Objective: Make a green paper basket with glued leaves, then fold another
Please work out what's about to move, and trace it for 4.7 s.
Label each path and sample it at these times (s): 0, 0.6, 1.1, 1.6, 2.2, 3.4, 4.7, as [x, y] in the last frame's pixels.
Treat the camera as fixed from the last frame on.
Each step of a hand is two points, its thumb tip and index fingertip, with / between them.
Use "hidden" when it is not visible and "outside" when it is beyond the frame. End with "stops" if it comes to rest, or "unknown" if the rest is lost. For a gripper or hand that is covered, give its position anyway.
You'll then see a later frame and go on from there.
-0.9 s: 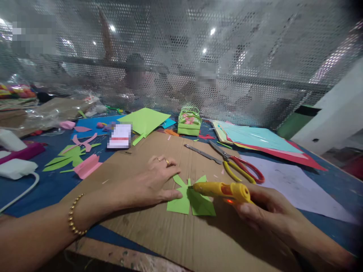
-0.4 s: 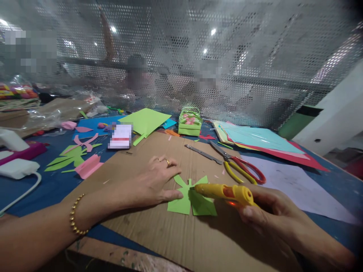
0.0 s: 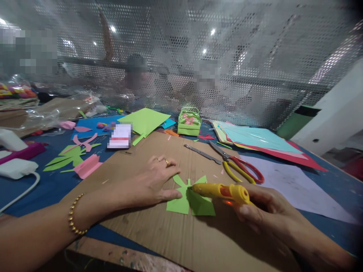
left hand: [181, 194]/[179, 178] [180, 194]/[181, 176] [180, 193]/[181, 176] [181, 193]/[181, 177] [180, 193]/[181, 177] [174, 172]/[174, 175] [185, 179]/[190, 182]

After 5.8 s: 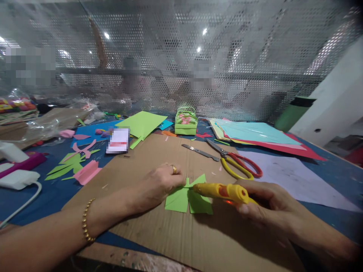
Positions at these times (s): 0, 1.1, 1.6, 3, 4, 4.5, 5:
right hand: [233, 204]/[229, 208] [231, 203]/[222, 203] [232, 203]/[224, 205] [232, 201]/[218, 197] [231, 206]/[224, 204] unknown

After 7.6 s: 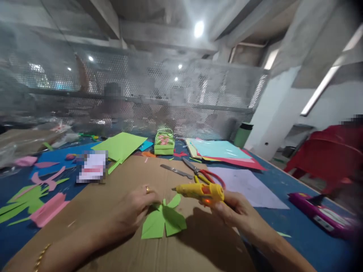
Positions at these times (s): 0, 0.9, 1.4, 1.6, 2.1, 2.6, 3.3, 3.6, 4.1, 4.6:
yellow hot glue gun: [203, 193] [164, 170] [154, 163] [153, 161] [156, 162] [157, 167] [163, 172] [163, 169] stops
long translucent glue stick: hidden hidden hidden hidden [192, 126] [237, 111] [207, 128] [192, 135] [295, 169] [303, 174]
left hand: [154, 203]/[162, 208] [175, 170]/[178, 168] [164, 160]/[164, 174] [163, 158]/[163, 173] [169, 163]/[166, 173] [168, 168]/[166, 179] [173, 176]/[169, 187] [174, 178]/[167, 186] [170, 175]/[163, 185] [173, 179]/[163, 192]
right hand: [212, 203]/[200, 206] [179, 200]/[178, 172] [188, 144]/[188, 140] [187, 146]/[187, 142] [200, 118]/[197, 118] [237, 120]/[234, 116] [203, 137]/[205, 132] [195, 141]/[192, 140] [208, 161]/[196, 160] [209, 169]/[193, 169]

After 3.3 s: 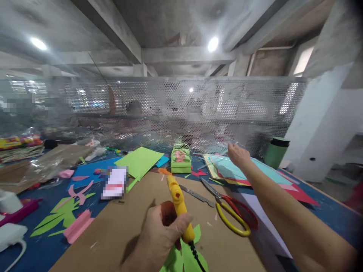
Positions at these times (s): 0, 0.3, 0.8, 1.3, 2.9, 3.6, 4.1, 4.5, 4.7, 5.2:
yellow hot glue gun: [179, 202] [178, 198] [175, 198] [177, 199] [184, 202] [184, 202] [183, 198] [181, 195] [181, 195] [183, 197]
long translucent glue stick: [227, 147] [210, 158] outside outside [215, 232] [213, 232] [215, 215] [210, 210] [211, 210] [214, 214]
left hand: [190, 212]/[185, 220] [191, 213]/[183, 219] [187, 210]/[179, 217] [190, 213]/[179, 226] [189, 221]/[177, 225] [188, 222]/[178, 232] [186, 220]/[178, 230] [183, 215]/[176, 224] [184, 215]/[176, 225] [186, 218]/[178, 228]
right hand: [222, 156]/[224, 150] [213, 165]/[210, 162] [232, 204]/[217, 200] [234, 218]/[214, 211] [221, 236]/[223, 260] [216, 232]/[224, 262] [221, 231]/[216, 243] [220, 216]/[213, 224] [215, 218]/[211, 221] [221, 225]/[224, 229]

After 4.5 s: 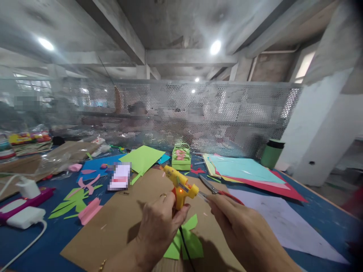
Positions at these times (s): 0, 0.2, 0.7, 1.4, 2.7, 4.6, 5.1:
yellow hot glue gun: [181, 186] [181, 186] [183, 188] [185, 189] [203, 189] hidden hidden
green paper leaf cluster: [186, 241] [186, 241] [186, 241] [186, 241] [186, 241] [178, 238] [178, 237]
long translucent glue stick: [206, 197] [206, 198] [209, 201] [210, 202] [327, 268] hidden hidden
left hand: [182, 202]/[176, 210] [183, 202]/[176, 211] [185, 205]/[178, 213] [187, 207]/[180, 214] [211, 209]/[199, 221] [164, 226]/[165, 237] [164, 224]/[165, 236]
right hand: [214, 202]/[208, 209] [210, 203]/[207, 207] [214, 209]/[217, 212] [214, 211]/[218, 227] [209, 215]/[203, 214] unknown

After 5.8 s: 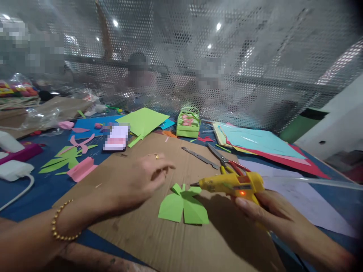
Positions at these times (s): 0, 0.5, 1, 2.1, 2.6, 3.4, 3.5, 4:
yellow hot glue gun: [235, 185] [262, 184] [262, 185] [266, 186] [264, 186] [259, 186] stops
green paper leaf cluster: [183, 203] [183, 204] [183, 204] [183, 203] [188, 201] [187, 199] [188, 199] [187, 196]
long translucent glue stick: [312, 181] outside outside outside [353, 190] [342, 189] [342, 189] [337, 190]
left hand: [166, 171]/[175, 171] [198, 188]/[208, 187] [193, 188]/[200, 186] [191, 192]/[199, 186] [184, 180]/[190, 182] [188, 178]/[188, 187] [189, 178]/[191, 185] [187, 178]/[194, 181]
right hand: [235, 196]/[233, 208] [260, 193]/[251, 206] [260, 197]/[251, 208] [264, 199]/[251, 207] [261, 198]/[248, 207] [255, 201]/[246, 212] [253, 202]/[245, 211] [253, 203]/[242, 210]

